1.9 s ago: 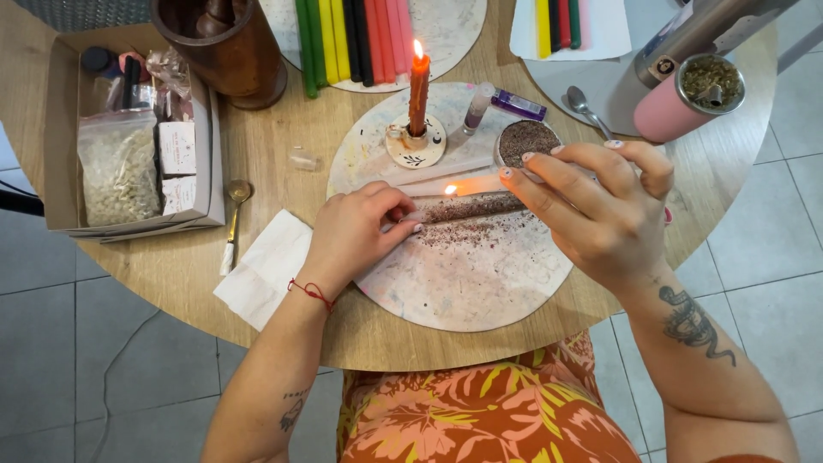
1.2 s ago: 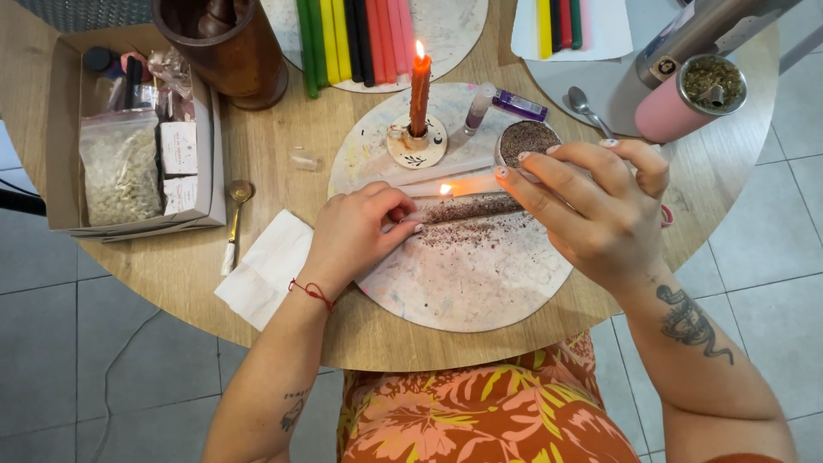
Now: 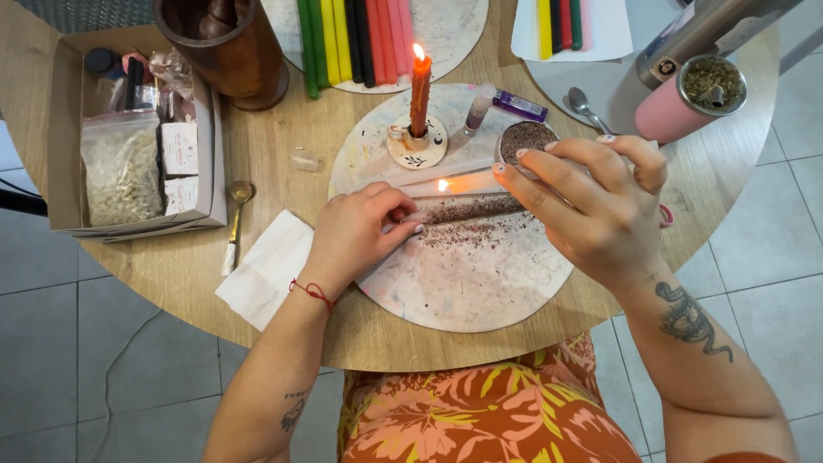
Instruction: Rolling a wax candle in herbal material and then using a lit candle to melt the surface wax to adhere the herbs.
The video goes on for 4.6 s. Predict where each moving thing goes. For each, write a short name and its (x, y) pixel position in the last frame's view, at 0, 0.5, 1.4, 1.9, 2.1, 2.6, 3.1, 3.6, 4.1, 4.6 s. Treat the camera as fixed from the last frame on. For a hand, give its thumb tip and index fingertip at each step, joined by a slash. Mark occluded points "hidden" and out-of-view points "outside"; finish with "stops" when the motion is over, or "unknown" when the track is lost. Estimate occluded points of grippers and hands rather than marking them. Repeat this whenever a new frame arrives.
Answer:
right hand: (529, 162)/(508, 174) (526, 165)/(504, 175) (518, 164)/(501, 176) (519, 164)/(498, 173) stops

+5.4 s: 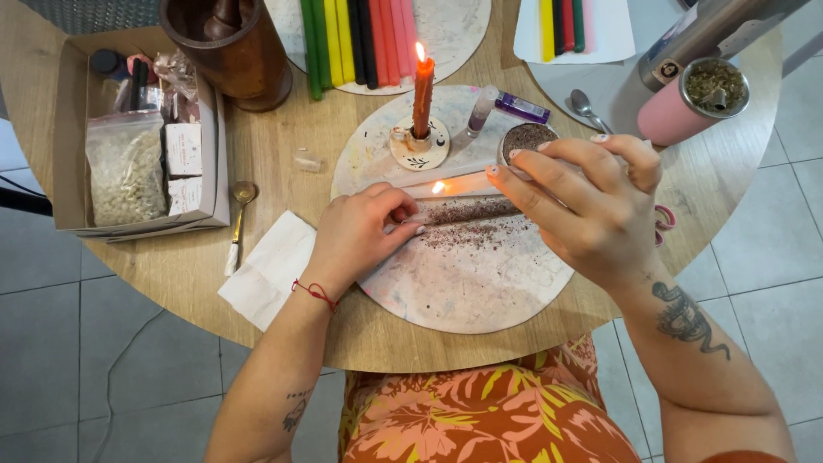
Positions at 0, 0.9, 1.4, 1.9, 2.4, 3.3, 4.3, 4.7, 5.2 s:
white taper candle: (485, 184) (506, 178) (504, 179) (550, 170) (558, 168) (579, 313) (610, 201) stops
herb-coated candle: (467, 211) (469, 209) (469, 208) (472, 207) (474, 206) (477, 261) (477, 202) stops
left hand: (417, 225)/(409, 217) (420, 222)/(410, 216) (419, 221)/(411, 216) (419, 220)/(411, 217) (421, 219)/(412, 216) (419, 279)/(416, 263) (410, 215)/(414, 197) stops
right hand: (518, 163)/(500, 175) (554, 161)/(524, 170) (551, 159)/(520, 167) (601, 151)/(568, 162) (601, 148)/(576, 162) (591, 329)/(584, 305) (548, 200)/(546, 189) (563, 147)/(562, 133) (555, 135)/(558, 133)

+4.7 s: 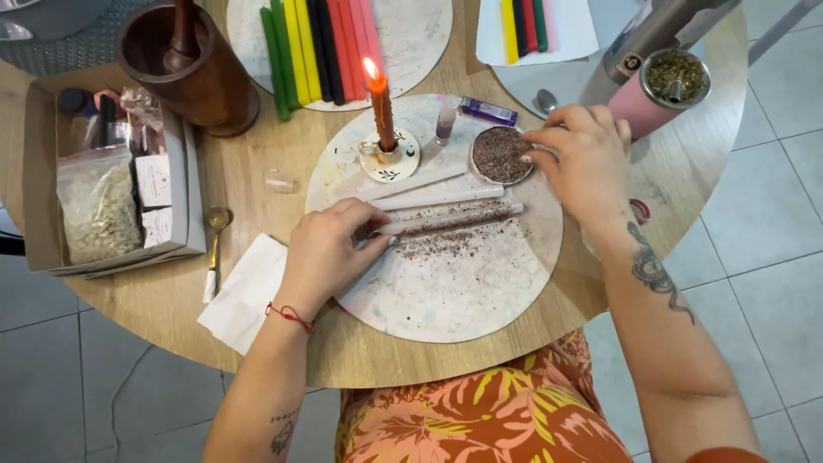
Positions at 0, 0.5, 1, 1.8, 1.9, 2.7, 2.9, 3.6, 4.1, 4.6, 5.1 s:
herb-coated candle: (450, 219) (449, 219) (407, 227) (410, 226) (411, 225) (410, 224) (413, 224) (424, 223) (436, 222) (449, 215) (448, 216)
right hand: (533, 154)/(530, 140) (523, 143)/(526, 140) (405, 216)/(406, 211) (410, 215)/(412, 210) (413, 216)/(415, 210) (413, 217)/(416, 213) (415, 215)/(418, 211) (429, 214)/(432, 210) (433, 205)/(434, 197) (515, 156)/(512, 141) (512, 144)/(513, 139)

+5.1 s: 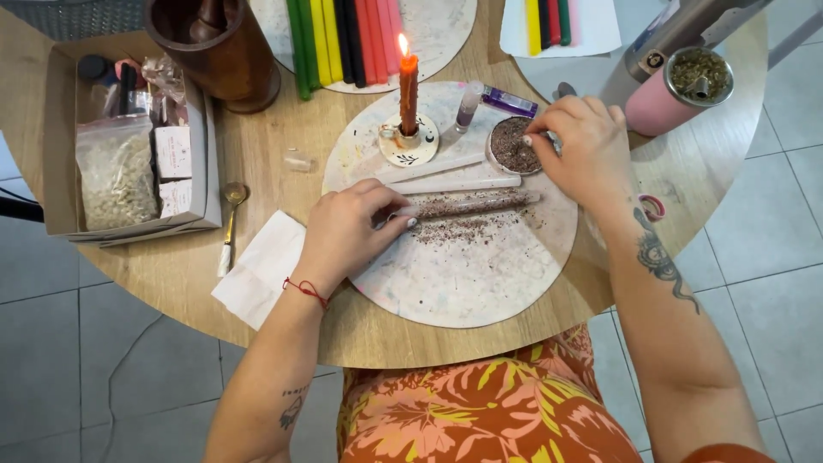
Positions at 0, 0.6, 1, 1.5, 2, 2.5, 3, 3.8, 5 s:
right hand: (533, 138)/(534, 132) (472, 197)/(472, 192) (475, 197)/(478, 192) (484, 196)/(487, 193) (484, 196)/(484, 193) (493, 196)/(494, 193) (501, 192)/(504, 190) (513, 150)/(514, 141) (506, 191)/(510, 187)

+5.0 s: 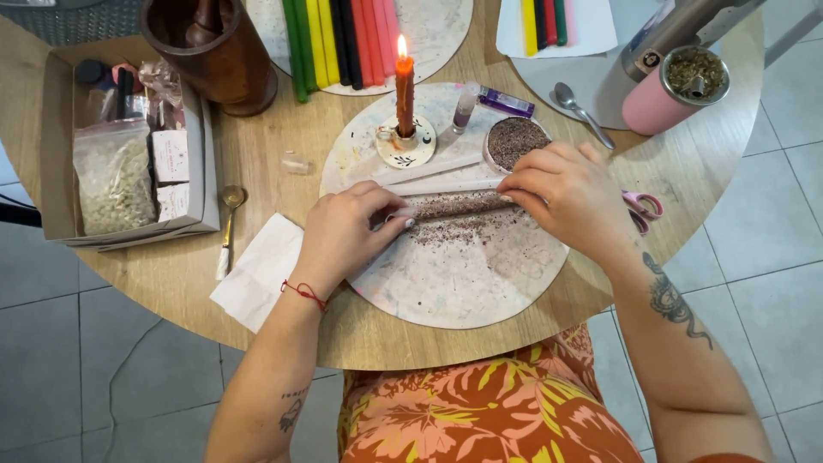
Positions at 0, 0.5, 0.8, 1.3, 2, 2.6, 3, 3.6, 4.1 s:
right hand: (503, 191)/(507, 187) (517, 190)/(520, 185) (523, 190)/(525, 188) (523, 189)/(529, 186) (524, 189)/(530, 187) (526, 143)/(524, 140) (507, 144)/(510, 139) (522, 135)/(521, 134) (530, 140)/(523, 139)

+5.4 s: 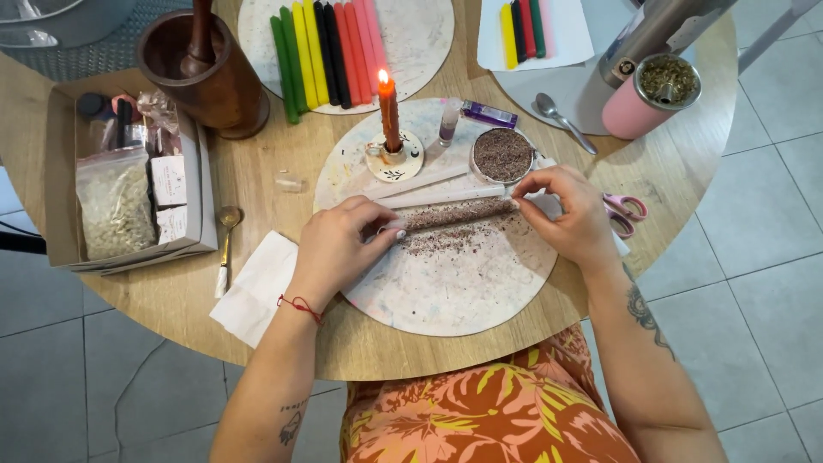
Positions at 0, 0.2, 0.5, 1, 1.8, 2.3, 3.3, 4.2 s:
white taper candle: (553, 206) (553, 206) (553, 206) (553, 206) (553, 206) (553, 206) (599, 178) (562, 187)
right hand: (516, 198)/(519, 190) (516, 199)/(519, 188) (517, 199)/(519, 189) (518, 200)/(523, 188) (520, 197)/(522, 186) (529, 170)/(534, 164) (597, 192)/(614, 191) (559, 192)/(565, 177)

